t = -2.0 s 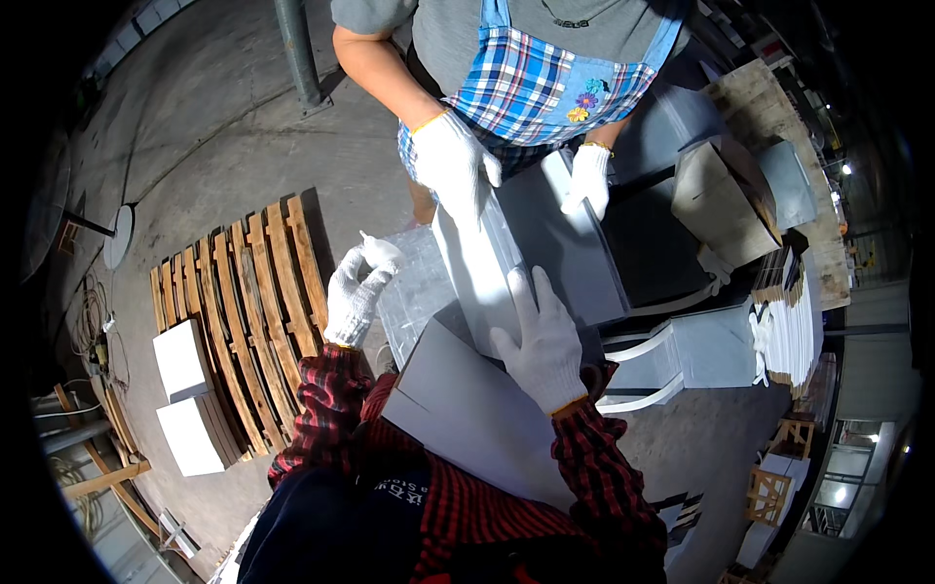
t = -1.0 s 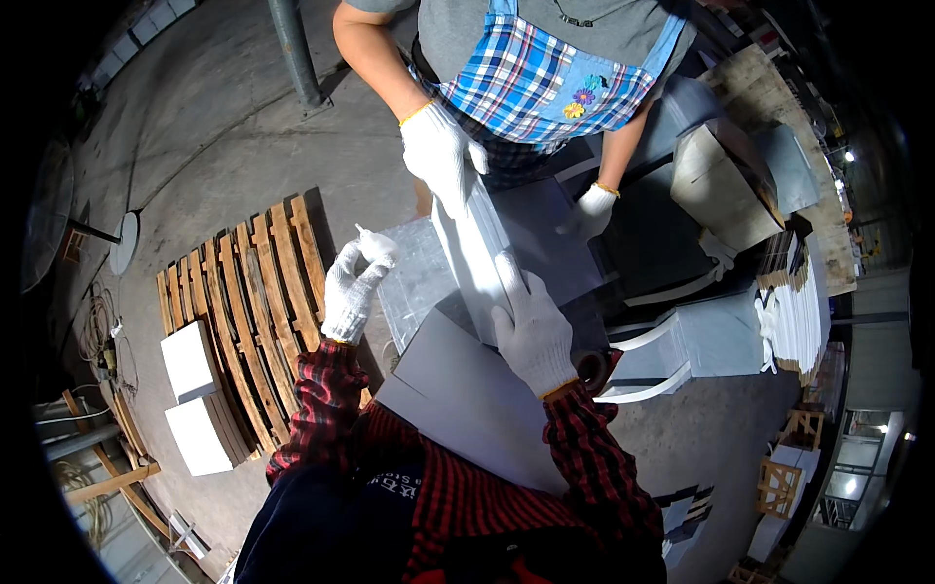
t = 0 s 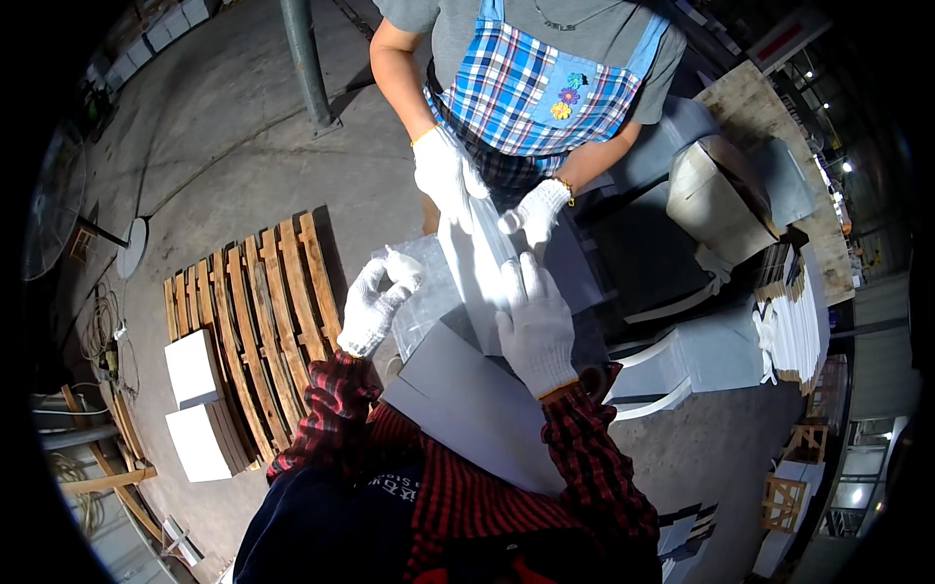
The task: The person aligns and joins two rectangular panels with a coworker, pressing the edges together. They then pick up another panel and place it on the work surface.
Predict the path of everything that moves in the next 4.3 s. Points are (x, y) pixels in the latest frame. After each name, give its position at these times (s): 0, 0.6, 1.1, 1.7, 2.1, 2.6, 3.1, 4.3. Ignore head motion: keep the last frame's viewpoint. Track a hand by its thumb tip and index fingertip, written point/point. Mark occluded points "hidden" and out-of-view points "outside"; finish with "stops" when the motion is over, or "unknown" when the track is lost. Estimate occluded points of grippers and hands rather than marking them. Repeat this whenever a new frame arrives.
small white glue bottle: (402, 269) (395, 268) (383, 273) (377, 275) (378, 274) (376, 299) hidden hidden
stack of light gray rectangular panels: (479, 266) (470, 263) (460, 265) stops
left hand: (412, 283)/(405, 269) (406, 281)/(399, 267) (397, 286)/(388, 271) (389, 291)/(381, 274) (388, 289)/(381, 277) (386, 305)/(382, 295) (414, 309)/(413, 304) (404, 273)/(406, 270)
right hand: (502, 311)/(516, 264) (490, 317)/(501, 271) (475, 322)/(477, 273) (467, 330)/(468, 280) (471, 329)/(472, 279) (472, 331)/(474, 280) (478, 332)/(475, 285) (480, 334)/(482, 289)

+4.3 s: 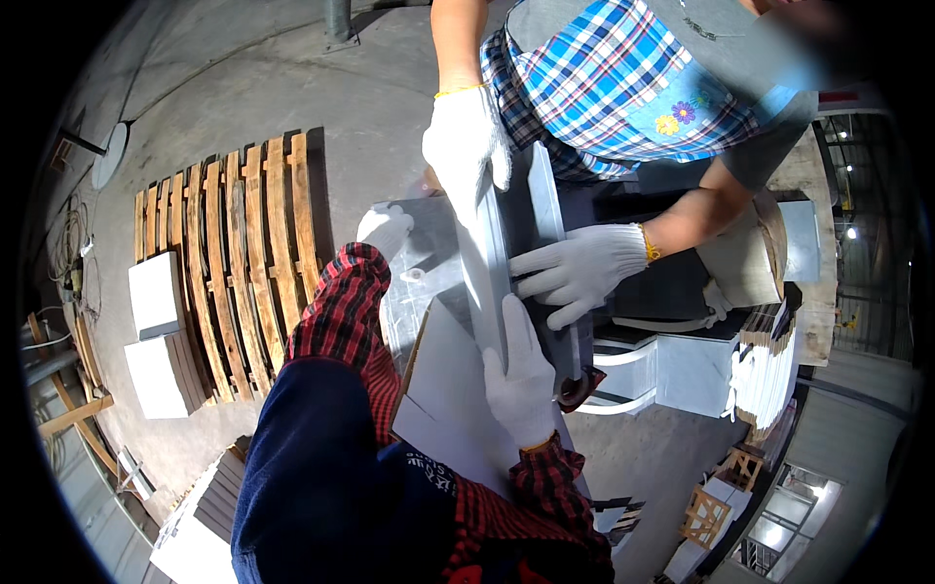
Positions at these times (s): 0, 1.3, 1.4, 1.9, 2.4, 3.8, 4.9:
stack of light gray rectangular panels: (486, 270) (491, 269) (491, 269) (495, 263) (494, 258) (495, 265) (500, 252)
left hand: (404, 229)/(407, 226) (526, 172)/(545, 141) (527, 172)/(543, 140) (533, 153)/(551, 131) (506, 123)/(514, 103) (514, 137)/(529, 123) (411, 269)/(396, 249)

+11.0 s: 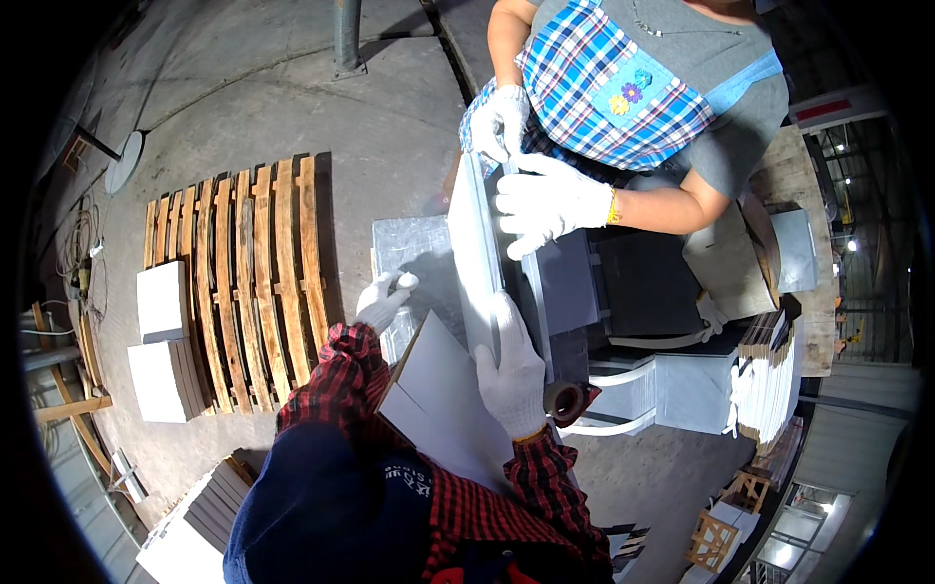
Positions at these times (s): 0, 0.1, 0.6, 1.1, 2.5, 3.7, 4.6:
small white glue bottle: (405, 283) (405, 283) (407, 268) (409, 237) (457, 178) (460, 166) (460, 161)
left hand: (407, 292)/(406, 278) (408, 292)/(406, 278) (409, 277)/(406, 269) (411, 251)/(412, 239) (444, 193)/(442, 172) (455, 167)/(458, 145) (456, 158)/(456, 142)

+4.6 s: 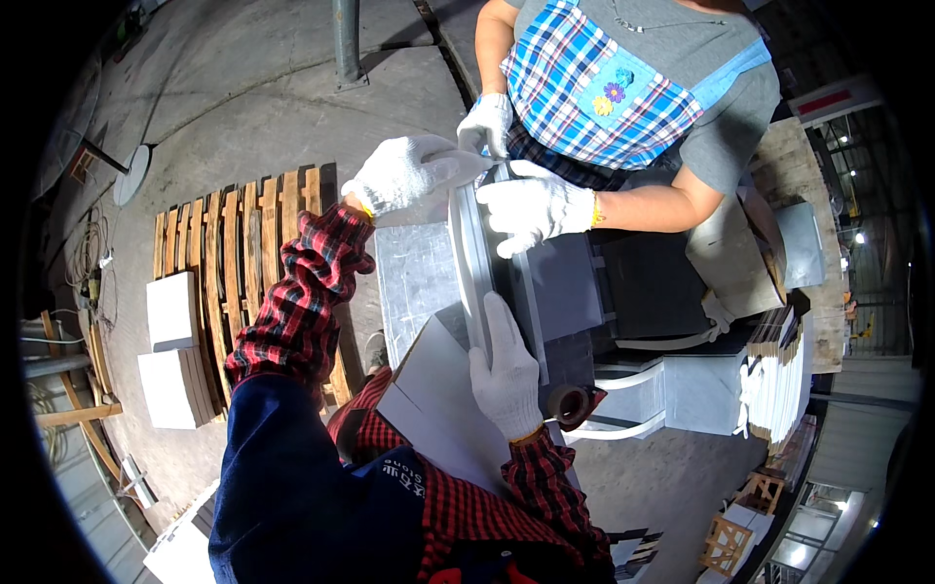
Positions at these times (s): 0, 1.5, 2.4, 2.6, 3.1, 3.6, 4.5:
small white glue bottle: (454, 168) (451, 165) (450, 171) (452, 170) (447, 168) (433, 159) hidden
left hand: (450, 165)/(450, 149) (438, 165)/(434, 155) (440, 169)/(434, 158) (439, 166)/(434, 158) (436, 165)/(433, 156) (431, 156)/(432, 152) (419, 198)/(413, 179)

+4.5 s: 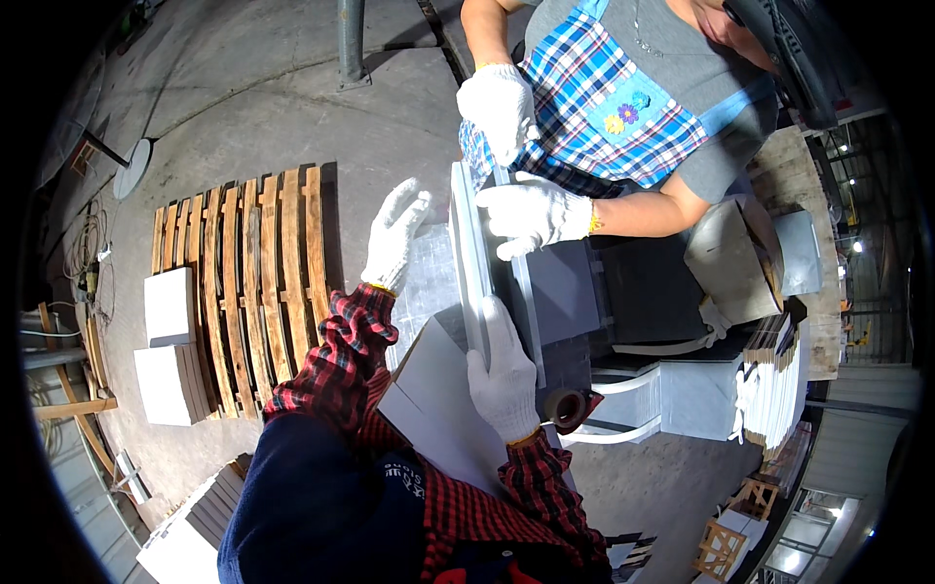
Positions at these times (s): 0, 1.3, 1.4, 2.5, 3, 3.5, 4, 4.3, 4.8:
left hand: (422, 202)/(415, 183) (423, 200)/(421, 182) (424, 200)/(421, 182) (426, 202)/(422, 183) (428, 204)/(425, 185) (431, 204)/(427, 187) (501, 229)/(438, 174) (509, 224)/(453, 172) (501, 223)/(456, 172)

